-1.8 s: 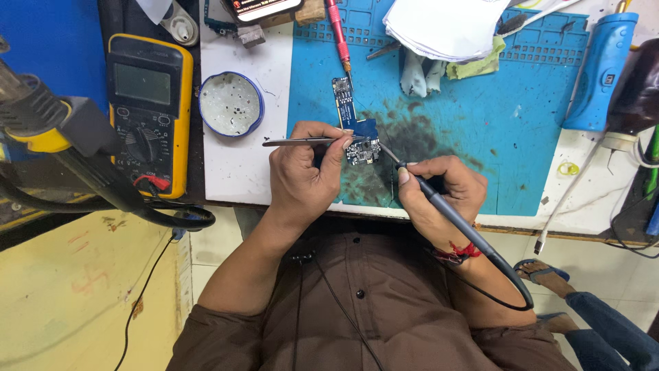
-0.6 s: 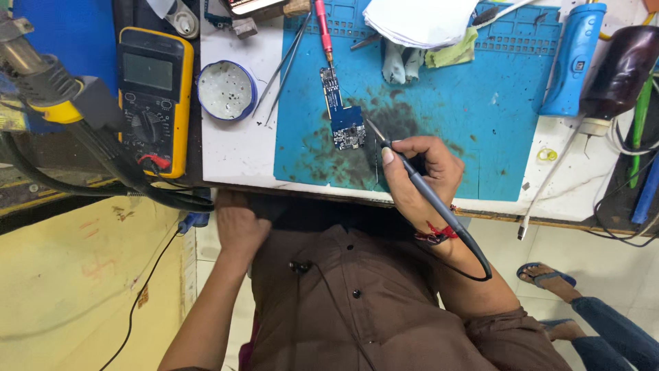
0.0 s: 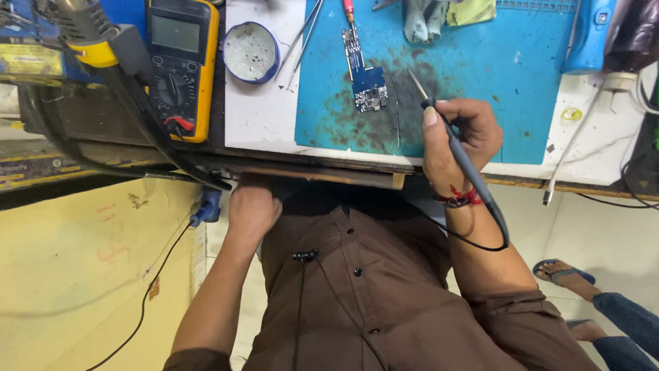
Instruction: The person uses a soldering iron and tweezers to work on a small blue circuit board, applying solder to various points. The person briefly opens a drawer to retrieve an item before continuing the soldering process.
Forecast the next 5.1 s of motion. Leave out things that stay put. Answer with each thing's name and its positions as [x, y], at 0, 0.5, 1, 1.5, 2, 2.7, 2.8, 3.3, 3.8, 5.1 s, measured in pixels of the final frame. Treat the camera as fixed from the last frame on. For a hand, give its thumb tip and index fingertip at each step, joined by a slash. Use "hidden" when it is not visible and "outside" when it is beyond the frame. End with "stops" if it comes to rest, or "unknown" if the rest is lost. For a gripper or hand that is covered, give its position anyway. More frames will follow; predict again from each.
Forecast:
grey soldering iron: [460, 155] [455, 162] [452, 164] [451, 164] [446, 169] [453, 162] [453, 163] [448, 164] [449, 166] [442, 166]
wooden drawer: [263, 173] [230, 183] stops
reddish-brown wallet: hidden [309, 178] [331, 174] [323, 179] [323, 177] [347, 178] [348, 178] [342, 173] stops
left hand: [275, 202]/[263, 207] [290, 252]/[291, 244] [320, 183]/[323, 174] [320, 199]/[316, 178] [303, 195]/[304, 180] [344, 200]/[355, 168] [345, 200]/[354, 172] [313, 189]/[303, 188] [314, 172]/[320, 154] unknown
right hand: [434, 112]/[444, 108] [433, 124]/[446, 118] [431, 121]/[442, 117] [428, 123]/[441, 118] [424, 129]/[438, 124] [431, 122]/[446, 116] [431, 123]/[446, 116] [428, 128]/[444, 121] [428, 128]/[444, 122] [419, 128]/[432, 123]

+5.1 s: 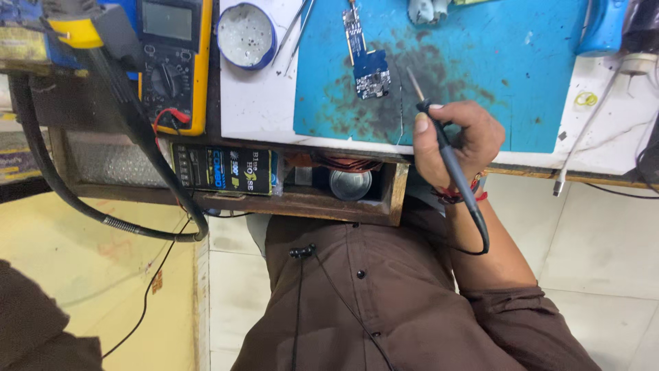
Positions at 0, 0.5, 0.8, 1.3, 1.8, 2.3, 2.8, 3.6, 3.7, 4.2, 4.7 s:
grey soldering iron: [449, 157] [449, 161] [454, 159] [453, 182] [456, 190] [464, 192] [471, 168] [456, 183] [455, 183] [458, 182] [452, 177]
small blue circuit board: [366, 60] [366, 60] [366, 60] [366, 60] [366, 60] [390, 72] [372, 72] [360, 72] stops
wooden drawer: [229, 176] [229, 176] [229, 176] [231, 197] [259, 179] hidden hidden hidden hidden hidden hidden
right hand: [426, 116]/[439, 111] [423, 122]/[439, 116] [429, 121]/[445, 116] [426, 147]/[441, 141] [424, 152]/[439, 148] [430, 156]/[440, 152] [427, 129]/[436, 126] [403, 147]/[415, 146] [403, 148]/[415, 147] [405, 146]/[417, 144] [402, 142]/[413, 139]

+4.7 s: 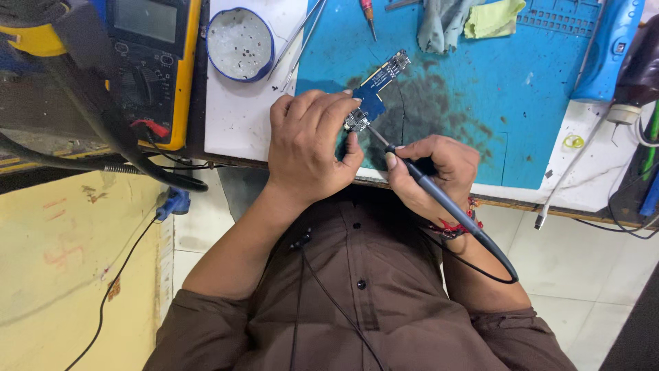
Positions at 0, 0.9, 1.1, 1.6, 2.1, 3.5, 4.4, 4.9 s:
grey soldering iron: [439, 196] [437, 203] [434, 207] [434, 213] [442, 212] stops
small blue circuit board: [372, 95] [372, 96] [371, 95] [370, 90] [372, 90] [380, 106] stops
left hand: [352, 137]/[353, 100] [352, 141]/[353, 107] [352, 143]/[353, 108] [352, 150]/[355, 116] [354, 151]/[356, 120] [347, 147]/[347, 133] stops
right hand: [392, 157]/[404, 155] [390, 165]/[401, 164] [385, 172]/[399, 168] [389, 177]/[402, 175] [394, 171]/[407, 171] [387, 172]/[400, 167] stops

